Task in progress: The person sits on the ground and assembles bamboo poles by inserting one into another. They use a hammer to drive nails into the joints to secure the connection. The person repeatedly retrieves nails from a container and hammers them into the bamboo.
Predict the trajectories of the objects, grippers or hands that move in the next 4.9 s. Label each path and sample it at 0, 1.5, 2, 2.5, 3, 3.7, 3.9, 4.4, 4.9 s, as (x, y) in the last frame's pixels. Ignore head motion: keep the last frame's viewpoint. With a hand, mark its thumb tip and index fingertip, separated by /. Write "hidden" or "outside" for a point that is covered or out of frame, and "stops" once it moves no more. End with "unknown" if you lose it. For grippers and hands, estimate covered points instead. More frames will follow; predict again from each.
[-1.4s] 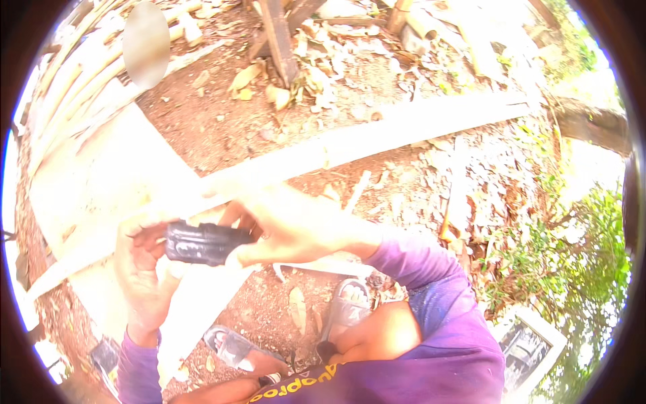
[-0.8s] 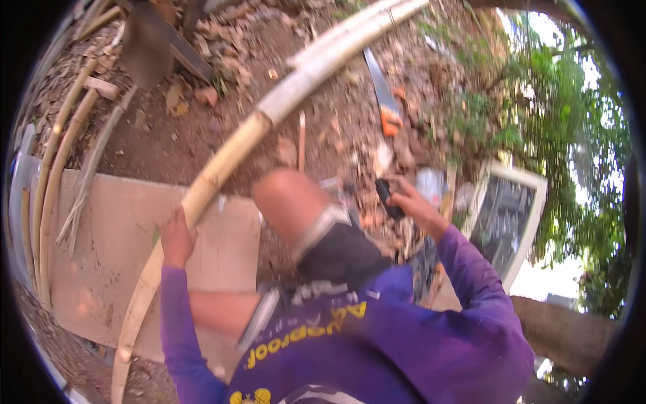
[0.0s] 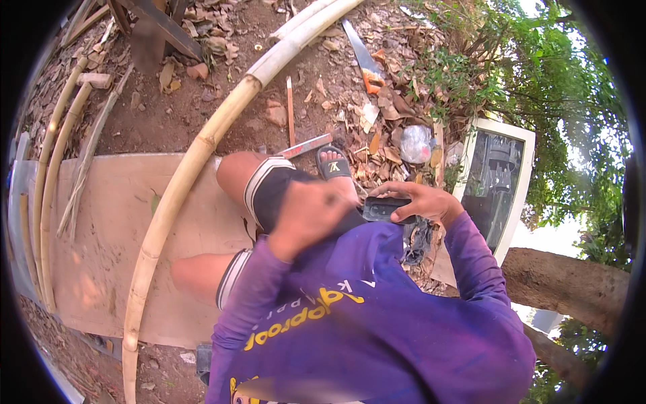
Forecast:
red claw hammer: (306, 147) (306, 147) (306, 147) (291, 158) (274, 154) (252, 115) (251, 115) (243, 122) (249, 105)
long yellow bamboo pole: (172, 202) (172, 202) (172, 202) (172, 202) (184, 176) (167, 208) (167, 210) (165, 215) (165, 218)
small black device: (388, 210) (323, 166) hidden hidden hidden hidden hidden hidden hidden
left hand: (348, 199)/(331, 204) (366, 203)/(359, 197) (175, 217)/(174, 215) (233, 242)/(223, 239) (201, 172)/(180, 152) (199, 174)/(181, 154) stops
right hand: (394, 221)/(373, 199) (357, 203)/(354, 207) (352, 97)/(351, 94) (296, 154)/(286, 145) (292, 156)/(285, 141) (264, 125)/(261, 108) (265, 126)/(262, 109) (257, 133)/(252, 117) (257, 116)/(257, 106)

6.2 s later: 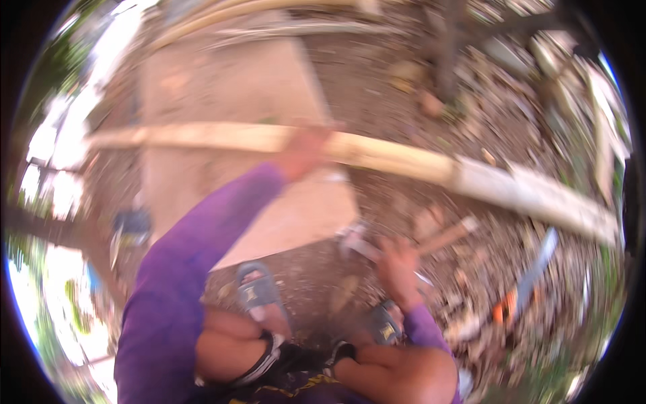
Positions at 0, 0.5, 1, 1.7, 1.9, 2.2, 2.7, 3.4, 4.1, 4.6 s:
red claw hammer: (365, 248) (381, 258) stops
black plastic nail container with white handle: (131, 226) (131, 226) (138, 224) (219, 196) (218, 196) (221, 197) (213, 189) stops
long yellow bamboo pole: (247, 136) (284, 141) (284, 141) (284, 141) (284, 141) (284, 141) (274, 141) (267, 156) (266, 150) (267, 150)
wide whitish bamboo pole: (535, 200) (535, 200) (535, 200) (535, 200) (535, 200) (535, 200) (535, 200) (511, 199) stops
left hand: (332, 167)/(339, 127) (178, 182)/(161, 171) (137, 228)/(129, 228) (216, 231)/(210, 225) (214, 230)/(207, 223) (214, 203)/(207, 198) (356, 176)/(369, 135) (370, 181)/(372, 143) stops
right hand: (378, 258)/(382, 238) (462, 170)/(472, 147) (460, 182)/(473, 151) (437, 187)/(464, 154) (435, 184)/(462, 154) (483, 200)/(498, 195) (537, 222)/(528, 227) (548, 197)/(543, 201) (554, 205)/(547, 203) (554, 208)/(549, 220)

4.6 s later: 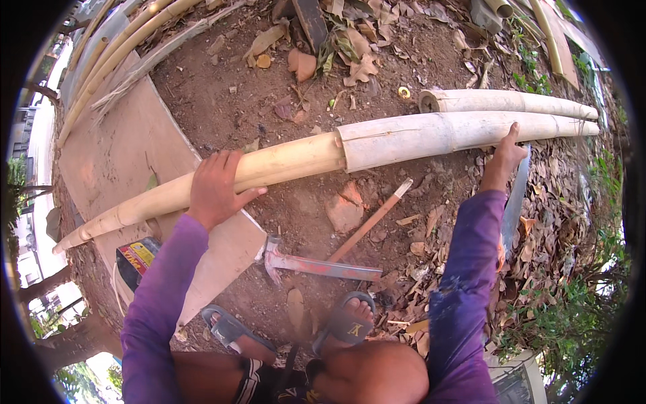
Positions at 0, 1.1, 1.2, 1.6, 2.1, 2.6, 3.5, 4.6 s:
wide whitish bamboo pole: (454, 131) (490, 141) (484, 140) (468, 143) stops
left hand: (263, 190)/(240, 154) (103, 251)/(104, 247) (127, 269)/(127, 265) (158, 270)/(161, 268) (170, 280)/(172, 275) (172, 282)/(175, 278) (170, 285)/(170, 283) (237, 193)/(243, 184)
right hand: (516, 124)/(516, 138) (376, 83)/(383, 80) (377, 82)/(382, 78) (377, 161)/(385, 143) (378, 233)/(385, 222) (371, 242)/(373, 235) (350, 264)/(358, 239) (314, 292)/(321, 280)

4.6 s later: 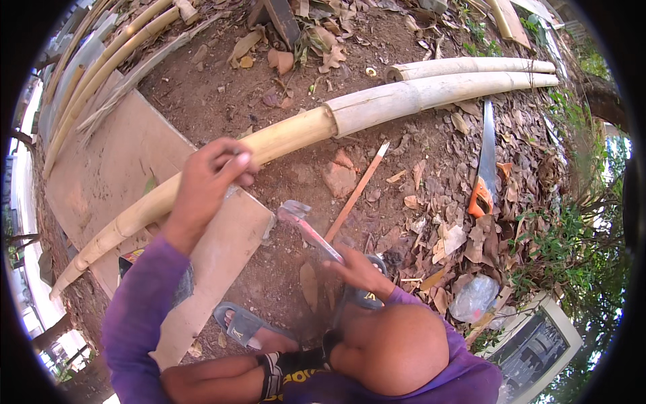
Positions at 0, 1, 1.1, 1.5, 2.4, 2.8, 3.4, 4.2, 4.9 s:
red claw hammer: (311, 232) (331, 216) (331, 215) (335, 214) (350, 208) (352, 199) (354, 192) (408, 179) (399, 151)
metal nail: hidden (394, 94) (392, 91) (386, 91) hidden hidden hidden (404, 106) hidden
left hand: (248, 157)/(251, 152) (345, 114)/(342, 109) (345, 113)/(341, 110) (340, 112)/(336, 109) (351, 120)/(346, 116) (364, 112)/(353, 105) (365, 107)/(354, 98) (352, 116)/(350, 112) (356, 122)/(357, 115)
right hand: (324, 263)/(328, 253) (340, 243)/(344, 233) (340, 243)/(343, 232) (339, 241)/(343, 231) (346, 240)/(343, 227) (353, 231)/(353, 226) (361, 220)/(367, 209) (394, 230)/(395, 215) (396, 201)/(389, 195)

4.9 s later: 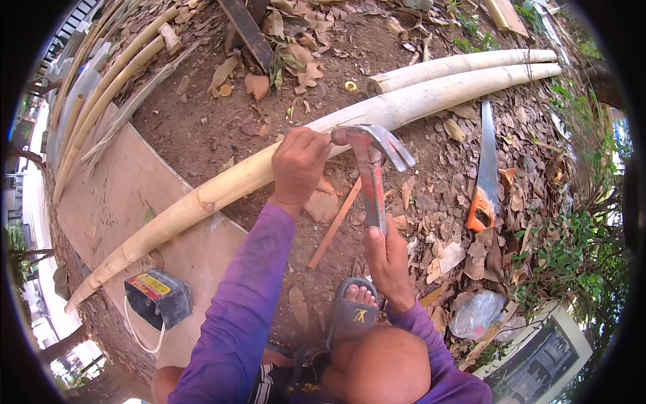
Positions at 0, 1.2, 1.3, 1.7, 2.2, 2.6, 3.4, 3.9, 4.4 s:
red claw hammer: (371, 177) (392, 186) (380, 177) (399, 193) (389, 187) (377, 167) (416, 186) (369, 170) (388, 180)
wide whitish bamboo pole: (429, 97) (429, 97) (429, 97) (421, 102) (412, 88) (417, 93) (391, 91) stops
metal nail: hidden (308, 157) (309, 162) (278, 123) (278, 123) (278, 123) (317, 135) (321, 132) (316, 126)
left hand: (329, 146)/(329, 139) (333, 151)/(333, 146) (330, 151)/(332, 146) (324, 166)/(306, 122) (316, 150)/(297, 116) (324, 159)/(302, 120) (329, 140)/(329, 133) (329, 141)/(329, 135) (323, 166)/(302, 122)
right hand: (372, 229)/(368, 221) (377, 233)/(373, 234) (373, 226)/(370, 231) (392, 230)/(383, 243) (383, 225)/(373, 235) (377, 209)/(369, 218) (384, 230)/(376, 226) (376, 224)/(370, 225) (386, 222)/(371, 231)

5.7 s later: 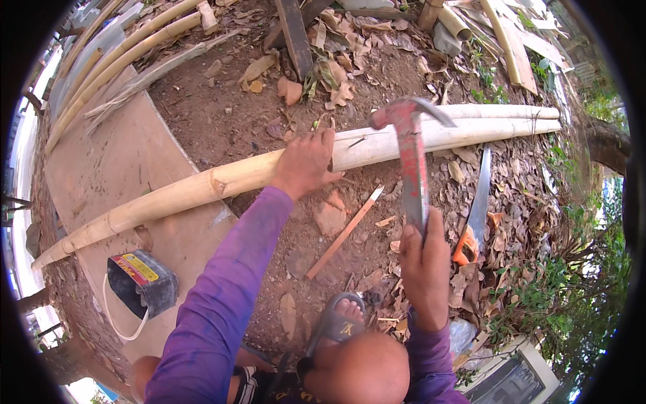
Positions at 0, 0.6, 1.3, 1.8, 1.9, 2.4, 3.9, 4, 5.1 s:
red claw hammer: (412, 162) (444, 160) (497, 163) (456, 153) (550, 240) (554, 235) (473, 187) (500, 270) (409, 198)
right hand: (411, 230)/(418, 215) (423, 232)/(422, 224) (426, 243)/(432, 223) (420, 239)/(420, 231) (438, 254)/(436, 241) (445, 255)/(443, 240) (411, 242)/(411, 233) (413, 253)/(415, 242) (376, 227)/(377, 225)

